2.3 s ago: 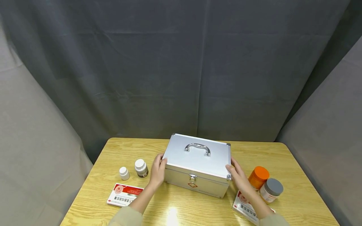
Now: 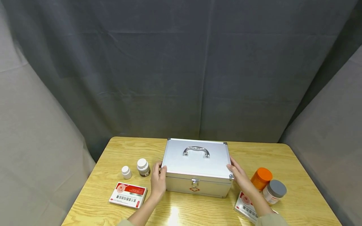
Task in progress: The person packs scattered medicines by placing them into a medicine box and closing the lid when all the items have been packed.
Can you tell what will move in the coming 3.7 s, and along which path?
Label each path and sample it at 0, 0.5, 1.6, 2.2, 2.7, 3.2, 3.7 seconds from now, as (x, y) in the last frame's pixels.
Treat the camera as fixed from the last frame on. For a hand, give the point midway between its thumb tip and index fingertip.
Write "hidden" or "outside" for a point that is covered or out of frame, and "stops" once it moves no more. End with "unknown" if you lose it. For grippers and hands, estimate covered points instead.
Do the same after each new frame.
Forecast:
left hand: (171, 163) (171, 163) (172, 165) (172, 165) (172, 164) (172, 159) (173, 154)
right hand: (232, 159) (233, 158) (232, 170) (232, 170) (232, 169) (233, 164) (233, 158)

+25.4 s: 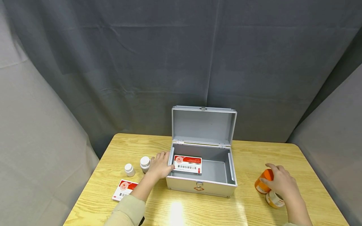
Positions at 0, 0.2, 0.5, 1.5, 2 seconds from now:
orange pill bottle: (266, 181) (266, 181) (266, 181) (263, 178) (261, 172)

